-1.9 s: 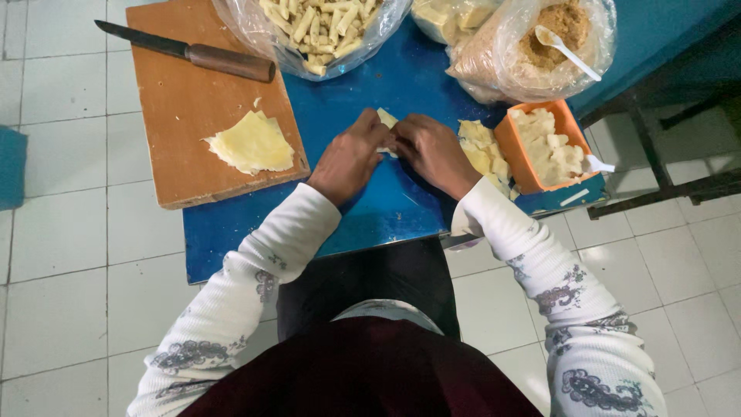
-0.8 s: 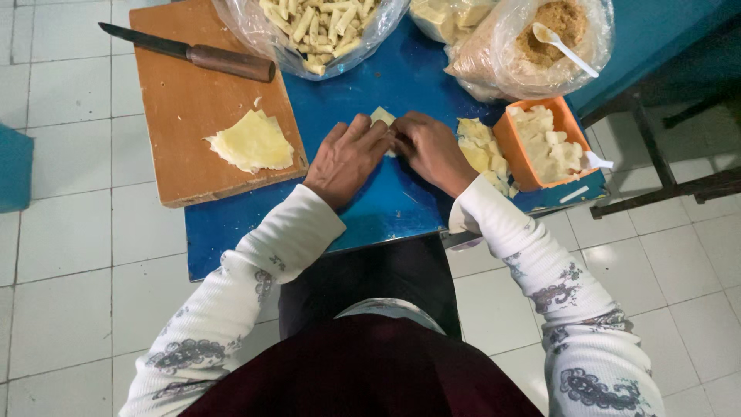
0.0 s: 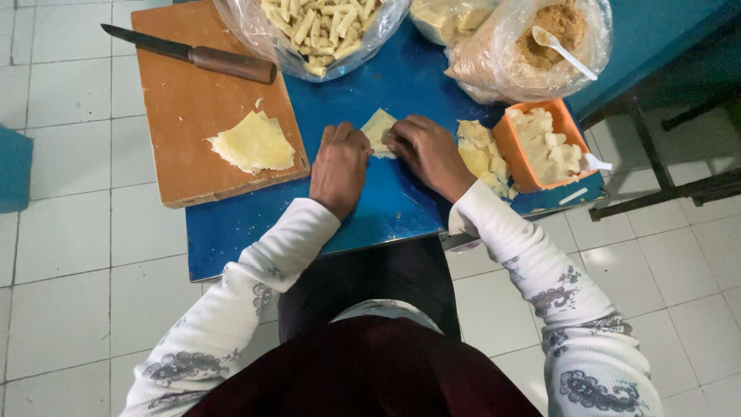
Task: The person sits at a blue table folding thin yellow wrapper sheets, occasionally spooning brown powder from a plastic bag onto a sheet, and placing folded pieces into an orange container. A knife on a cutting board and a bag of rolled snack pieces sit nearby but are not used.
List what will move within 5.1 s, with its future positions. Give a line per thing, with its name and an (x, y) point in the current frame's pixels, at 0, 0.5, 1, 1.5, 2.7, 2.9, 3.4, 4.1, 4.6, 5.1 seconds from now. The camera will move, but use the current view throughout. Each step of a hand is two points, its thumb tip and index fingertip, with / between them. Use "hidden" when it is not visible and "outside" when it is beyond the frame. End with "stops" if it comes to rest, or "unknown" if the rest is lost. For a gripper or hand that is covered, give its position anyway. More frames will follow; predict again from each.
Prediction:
white plastic spoon: (563, 51) (563, 51) (563, 51) (563, 51) (563, 51) (563, 51) (563, 51) (561, 46) (556, 64) (562, 53)
thin yellow wrapper sheet: (380, 139) (383, 138) (387, 140) (386, 139) (388, 139) (385, 134) (388, 123) hidden hidden hidden
thin yellow wrapper sheet: hidden hidden hidden hidden hidden hidden (389, 133) (389, 133) (389, 133) (394, 159)
thin yellow wrapper sheet: hidden hidden hidden hidden hidden hidden hidden (400, 150) (400, 150) (400, 173)
left hand: (364, 152)/(364, 147) (375, 142)/(378, 137) (380, 154)/(381, 139) (379, 143)/(379, 146) (381, 140)/(383, 131) (371, 152)/(378, 134) (370, 167)/(381, 141) (375, 149)/(364, 133) (375, 120)/(368, 117) (385, 147)/(375, 145)
right hand: (386, 142)/(392, 137) (390, 147)/(389, 137) (385, 141)/(387, 134) (387, 147)/(391, 137) (408, 145)/(394, 127) (409, 142)/(390, 119) (381, 121)/(365, 84) (575, 43)/(570, 34) (564, 51)/(562, 49) (583, 51)/(576, 45)

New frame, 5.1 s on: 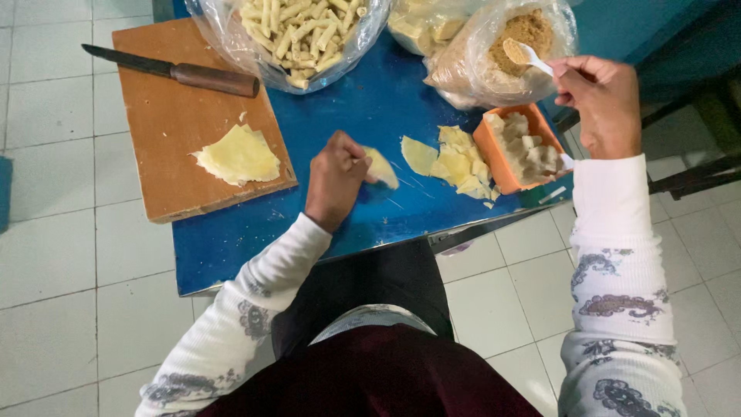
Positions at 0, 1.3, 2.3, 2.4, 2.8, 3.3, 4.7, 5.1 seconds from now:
white plastic spoon: (534, 59) (434, 135) (525, 75) stops
thin yellow wrapper sheet: (379, 167) (364, 182) (364, 182) (365, 183) (367, 184) (362, 179) stops
thin yellow wrapper sheet: (386, 180) (354, 190) stops
left hand: (370, 155)/(360, 154) (336, 187)/(332, 188) (337, 193)/(342, 188) (341, 192)/(341, 185) (356, 189)/(350, 176) (363, 202)/(362, 190) (357, 177)/(353, 177) (354, 190)/(351, 175)
right hand: (553, 58)/(546, 51) (460, 146)/(459, 139) (392, 192)/(400, 190) (391, 193)/(399, 189) (384, 202)/(377, 186) (376, 186)/(379, 181) (368, 191)/(370, 181) (382, 193)/(367, 168)

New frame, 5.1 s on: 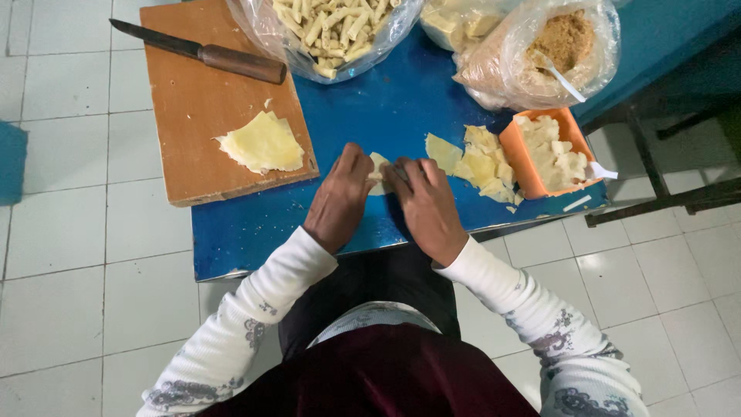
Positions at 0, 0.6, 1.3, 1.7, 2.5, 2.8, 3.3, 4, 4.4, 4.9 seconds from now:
white plastic spoon: (559, 76) (559, 76) (559, 76) (557, 77) (554, 71) (558, 74) (404, 191) (406, 183) (407, 180) (585, 56)
left hand: (372, 185)/(370, 169) (361, 207)/(373, 182) (367, 188)/(355, 173) (382, 166)/(378, 167) (363, 198)/(363, 178) (358, 199)/(350, 164) (359, 201)/(346, 165) (363, 196)/(352, 162) (360, 197)/(349, 163) (379, 208)/(366, 170)
right hand: (399, 190)/(386, 163) (386, 162)/(369, 138) outside (587, 83)/(591, 72) (576, 82)/(574, 73) (585, 93)/(582, 83) (430, 191)/(425, 184) (431, 180)/(427, 176) (437, 179)/(432, 173) (613, 73)/(604, 65)

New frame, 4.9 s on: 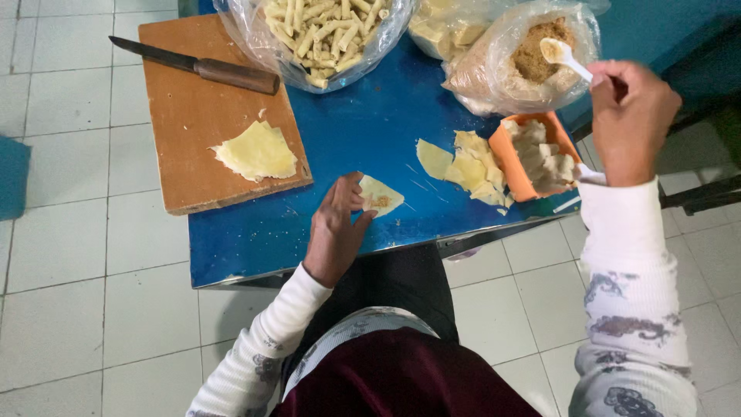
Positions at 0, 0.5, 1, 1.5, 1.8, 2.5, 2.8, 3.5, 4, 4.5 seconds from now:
white plastic spoon: (571, 61) (541, 75) stops
thin yellow wrapper sheet: (379, 198) (380, 197) (375, 198) (373, 190) (372, 193) (371, 192) (370, 193) (360, 179) (355, 181) hidden
left hand: (374, 214)/(360, 177) (369, 218)/(368, 194) (374, 228)/(373, 215) (364, 206)/(367, 202) (362, 197)/(365, 196) (368, 199)/(362, 197) (369, 203)/(365, 194) (352, 201)/(349, 184) (341, 204)/(337, 185) (231, 185)/(222, 166)
right hand: (598, 77)/(590, 70) (407, 203)/(407, 188) (398, 203)/(389, 191) (383, 190)/(387, 185) (384, 200)/(379, 190) (377, 203)/(378, 192) (386, 200)/(377, 188) (385, 186)/(354, 160) (365, 184)/(350, 156) (307, 98)/(299, 81)

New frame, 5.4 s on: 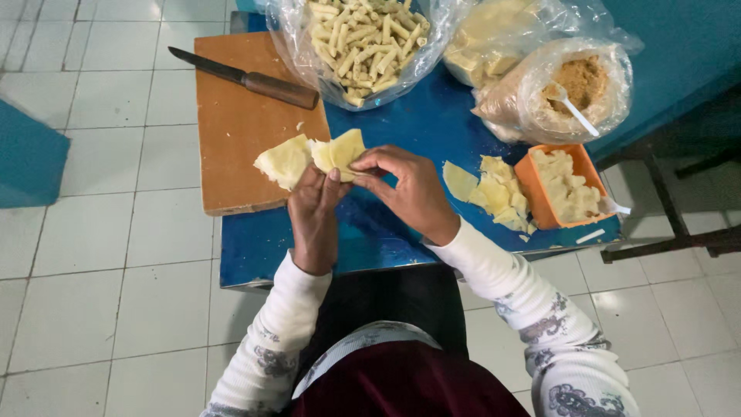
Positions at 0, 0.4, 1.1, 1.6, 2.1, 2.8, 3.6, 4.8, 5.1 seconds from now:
stack of yellow wrapper sheets: (338, 154) (369, 189) (379, 197) (375, 194) (379, 204) (372, 200) (376, 210) (370, 201) (377, 207)
thin yellow wrapper sheet: hidden (409, 173) (408, 157) stops
thin yellow wrapper sheet: hidden hidden hidden hidden (404, 181) (406, 169) (409, 164) stops
thin yellow wrapper sheet: hidden hidden hidden hidden hidden hidden (397, 195) (413, 173) (413, 173)
left hand: (334, 172)/(340, 154) (356, 195)/(360, 182) (367, 206)/(372, 205) (370, 201)/(376, 205) (373, 206)/(370, 191) (356, 204)/(362, 188) (356, 199)/(366, 199) (354, 203)/(370, 207) (388, 216)/(375, 199)
right hand: (357, 180)/(359, 165) (427, 166)/(420, 167) (406, 206)/(404, 190) (390, 216)/(394, 199) (424, 178)/(419, 177) (410, 187)/(404, 177) (406, 191)/(399, 193) (379, 215)/(384, 202) (391, 213)/(388, 211)

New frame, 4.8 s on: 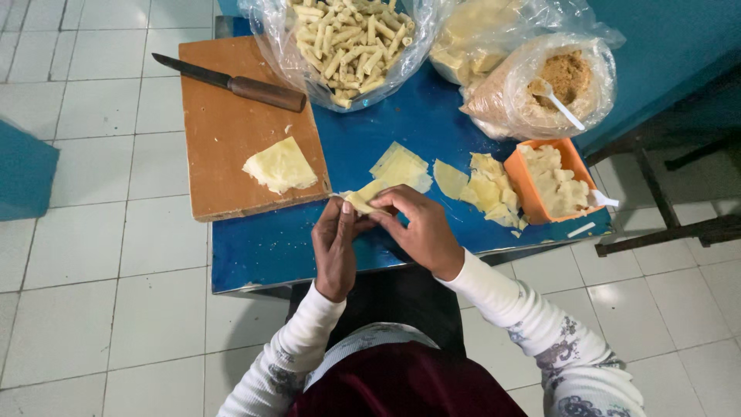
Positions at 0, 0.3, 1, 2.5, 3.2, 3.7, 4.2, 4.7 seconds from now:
stack of yellow wrapper sheets: (361, 202) (369, 207) (374, 209) (375, 213) (363, 205) (369, 204) (368, 210) (352, 209)
thin yellow wrapper sheet: hidden hidden hidden hidden hidden hidden (427, 171) (404, 199)
left hand: (346, 205)/(362, 208) (380, 216)/(367, 199) (360, 207)/(363, 205) (363, 212)/(360, 210) (345, 210)/(339, 207) (364, 213)/(354, 212) (350, 210)/(347, 207) (334, 216)/(330, 213)
right hand: (372, 215)/(376, 203) (383, 213)/(380, 211) (424, 182)/(423, 182) (391, 206)/(392, 212) (412, 203)/(407, 192) (385, 224)/(392, 205) (441, 167)/(437, 161) (411, 218)/(406, 209)

